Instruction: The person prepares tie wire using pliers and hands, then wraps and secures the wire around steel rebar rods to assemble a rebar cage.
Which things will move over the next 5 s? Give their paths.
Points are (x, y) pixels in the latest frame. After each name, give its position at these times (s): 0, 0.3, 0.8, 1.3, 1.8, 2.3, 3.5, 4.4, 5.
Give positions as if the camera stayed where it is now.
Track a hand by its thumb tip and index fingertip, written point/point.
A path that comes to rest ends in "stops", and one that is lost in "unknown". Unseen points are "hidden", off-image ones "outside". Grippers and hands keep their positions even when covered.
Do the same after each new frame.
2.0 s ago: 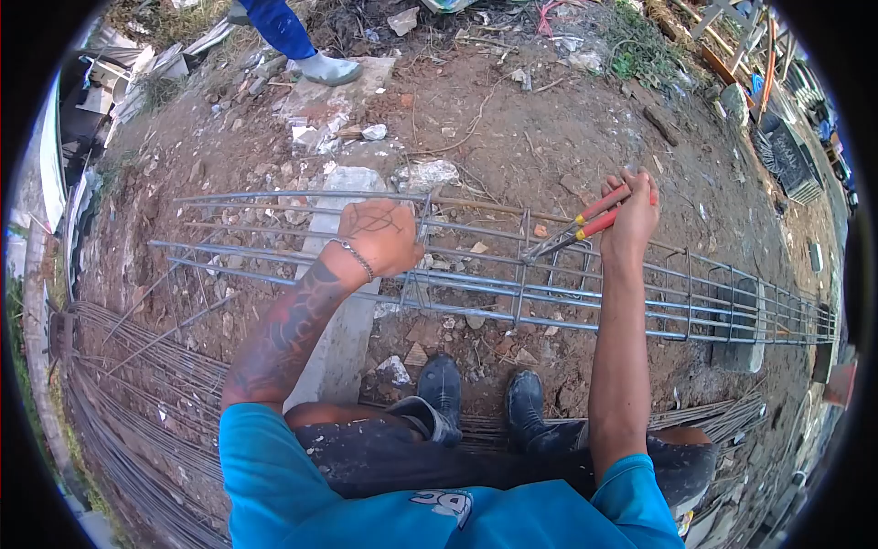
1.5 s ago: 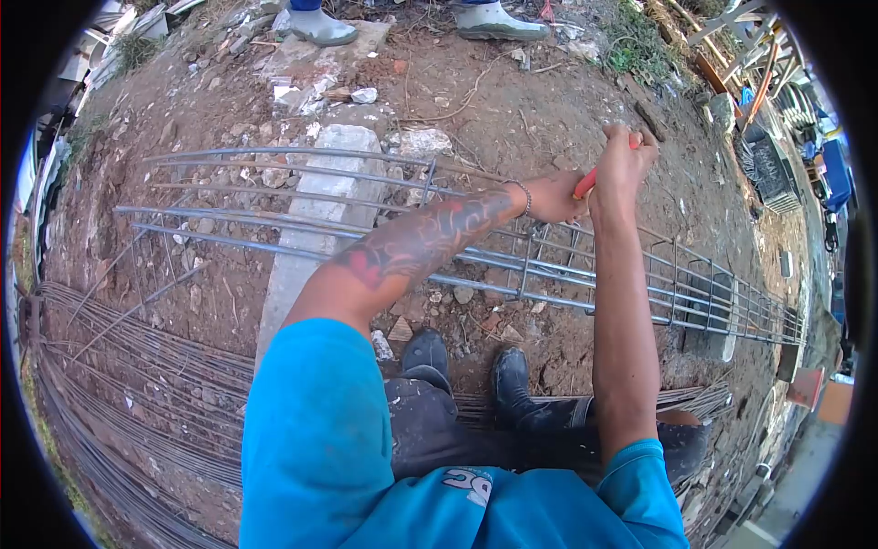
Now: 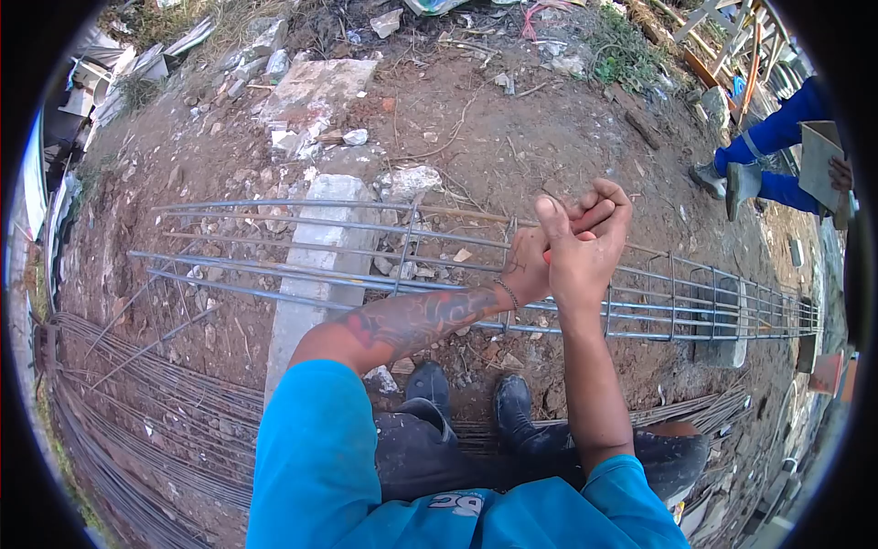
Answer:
red-handled pliers: (551, 253) (549, 252) (568, 232) (566, 230) (563, 220) (604, 195) (683, 223) hidden hidden
thin dark tie wire: hidden hidden hidden hidden hidden (544, 194) (625, 241) (645, 144) (716, 187)
left hand: (584, 249)/(576, 239) (568, 271)/(576, 247) (586, 246)/(574, 230) (584, 245)/(566, 228) (572, 231)/(572, 213) (536, 203)/(542, 170) (616, 272)/(605, 275) (624, 112)/(614, 147) (662, 170)/(651, 198)
right hand: (562, 184)/(582, 192) (552, 225)/(547, 216) (581, 181)/(592, 179) (599, 165)/(586, 161) (613, 190)/(570, 151) (625, 145)/(647, 178) (779, 278)/(769, 274) (611, 405)/(616, 410) (716, 261)/(750, 226)

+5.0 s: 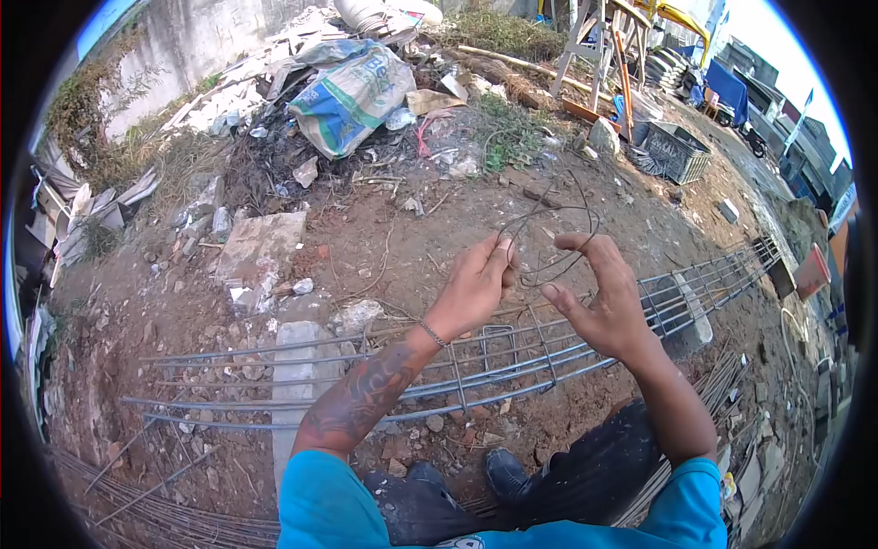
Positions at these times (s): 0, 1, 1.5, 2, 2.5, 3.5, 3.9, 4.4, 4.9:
thin dark tie wire: (546, 233) (560, 238) (546, 239) (535, 244) (550, 282) (582, 279) (579, 288) (573, 303) (566, 320)
left hand: (508, 243)/(512, 265) (506, 243)/(519, 265) (511, 243)/(518, 269) (480, 235)/(476, 271) (475, 283)/(474, 279) (447, 304)/(466, 320) (513, 382)/(507, 374) (482, 328)/(487, 341) (523, 331)/(527, 324)
right hand: (558, 283)/(574, 245) (608, 238)/(591, 232) (569, 264)/(568, 250) (575, 257)/(565, 256) (651, 233)/(640, 229) (766, 209)/(760, 209) (797, 237)/(799, 245) (759, 288)/(770, 295) (632, 351)/(614, 332)

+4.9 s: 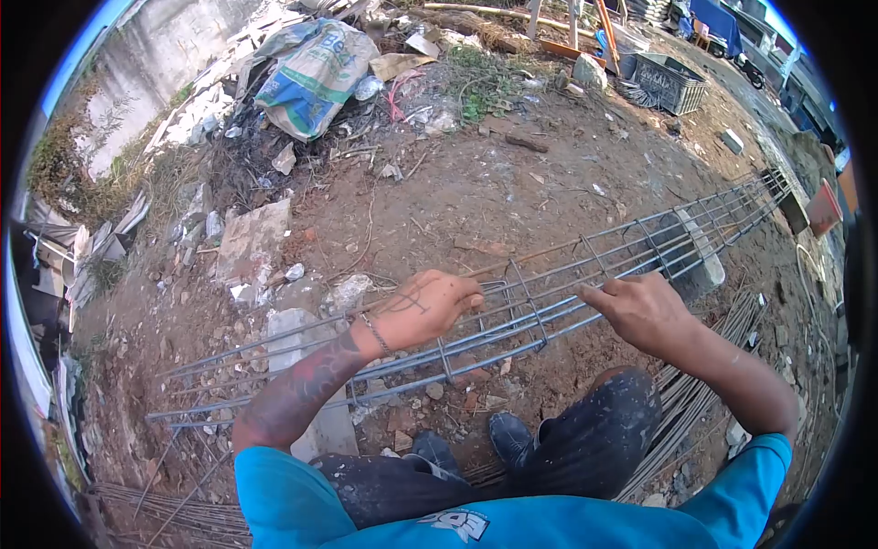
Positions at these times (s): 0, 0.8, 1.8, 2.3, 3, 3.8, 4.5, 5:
thin dark tie wire: (528, 281) (482, 162) (428, 220) (492, 255) (478, 215) (448, 123) (431, 218) (510, 239)
left hand: (478, 298)/(485, 289) (466, 211)/(464, 206) (403, 222)/(394, 203) (497, 302)/(497, 266) (491, 249)/(476, 250) (424, 180)/(428, 181) (371, 205)/(364, 197) (474, 272)/(474, 264)
right hand: (613, 312)/(590, 290) (549, 132)/(542, 120) (453, 225)/(459, 264) (505, 154)/(506, 198) (472, 191)/(452, 209) (715, 96)/(720, 100) (477, 233)/(490, 261) (532, 153)/(528, 134)

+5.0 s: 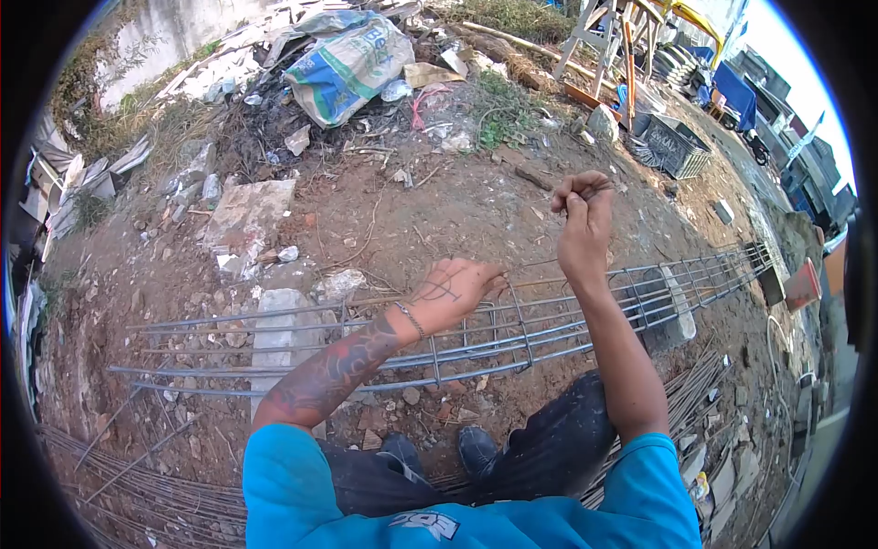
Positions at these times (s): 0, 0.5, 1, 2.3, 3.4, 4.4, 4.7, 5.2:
thin dark tie wire: (538, 262) (492, 232) (537, 220) (489, 383) (581, 353) hidden hidden hidden
left hand: (498, 285)/(497, 278) (480, 229)/(479, 221) (504, 244)/(513, 220) (501, 383)/(501, 390) (548, 389)/(535, 383) (340, 368)/(328, 367) (338, 366)/(333, 364) (331, 366)/(326, 362)
right hand: (573, 194)/(574, 178) (527, 219)/(526, 247) (545, 229)/(536, 245) (493, 428)/(484, 411) (612, 327)/(608, 325) (363, 409)/(400, 364) (349, 388)/(388, 347) (347, 394)/(392, 350)

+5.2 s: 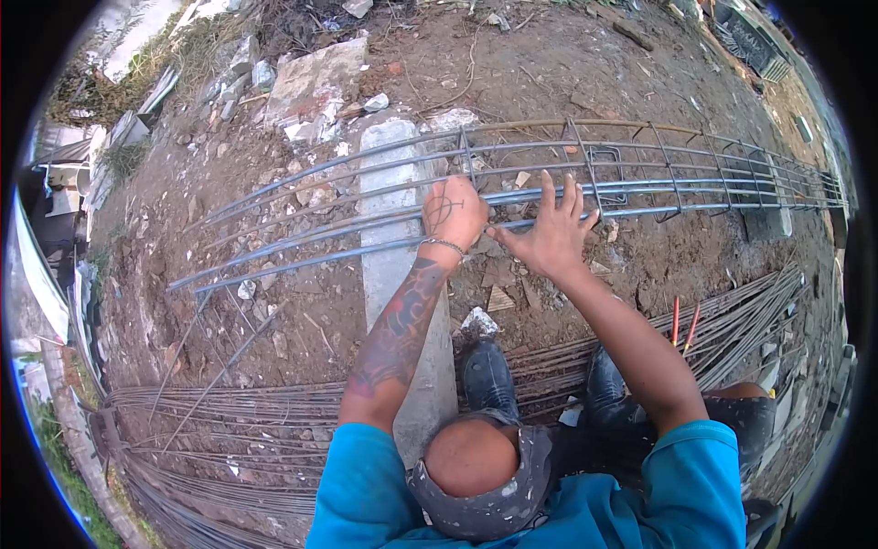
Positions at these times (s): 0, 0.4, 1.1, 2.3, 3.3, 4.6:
thin dark tie wire: hidden hidden (518, 257) (490, 228) (490, 232) (474, 235)
left hand: (473, 199)/(464, 197) (476, 201)/(465, 202) (518, 293)/(503, 299) (488, 215)/(482, 201) (496, 251)/(493, 239) (469, 236)/(452, 232)
right hand: (497, 232)/(553, 174) (494, 234)/(551, 174) (534, 201)/(528, 177) (493, 233)/(487, 229) (491, 242)/(488, 235) (482, 236)/(485, 233)

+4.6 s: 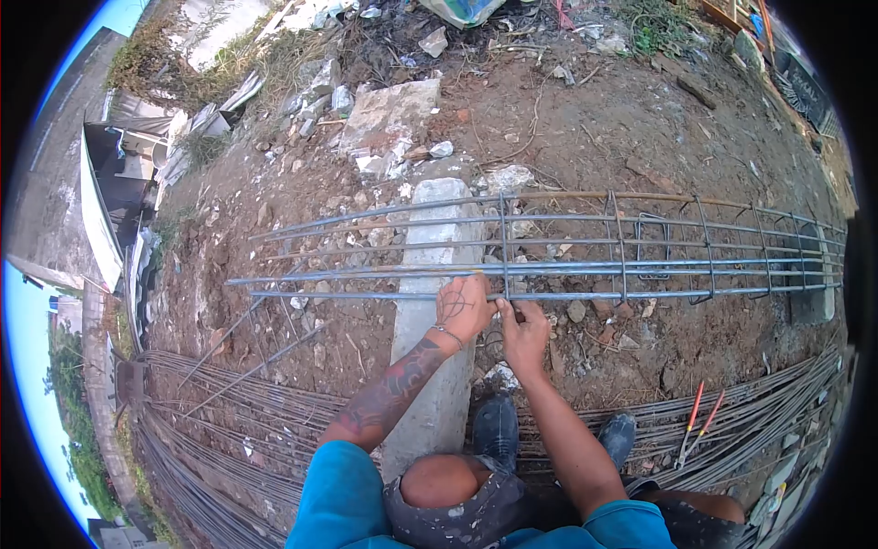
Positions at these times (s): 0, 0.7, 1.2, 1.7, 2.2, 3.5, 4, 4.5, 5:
left hand: (495, 300)/(481, 293) (499, 290)/(491, 283) (506, 298)/(502, 289) (510, 305)/(505, 294) (498, 320)/(504, 301) (490, 304)/(496, 294) (456, 318)/(484, 306) (501, 283)/(501, 287) (511, 286)/(505, 297)
right hand: (504, 303)/(509, 299) (502, 305)/(508, 299) (505, 302)/(511, 304) (514, 308)/(514, 307) (523, 329)/(521, 322) (507, 292)/(505, 301) (508, 306)/(518, 312) (659, 394)/(655, 379) (693, 431)/(690, 421)

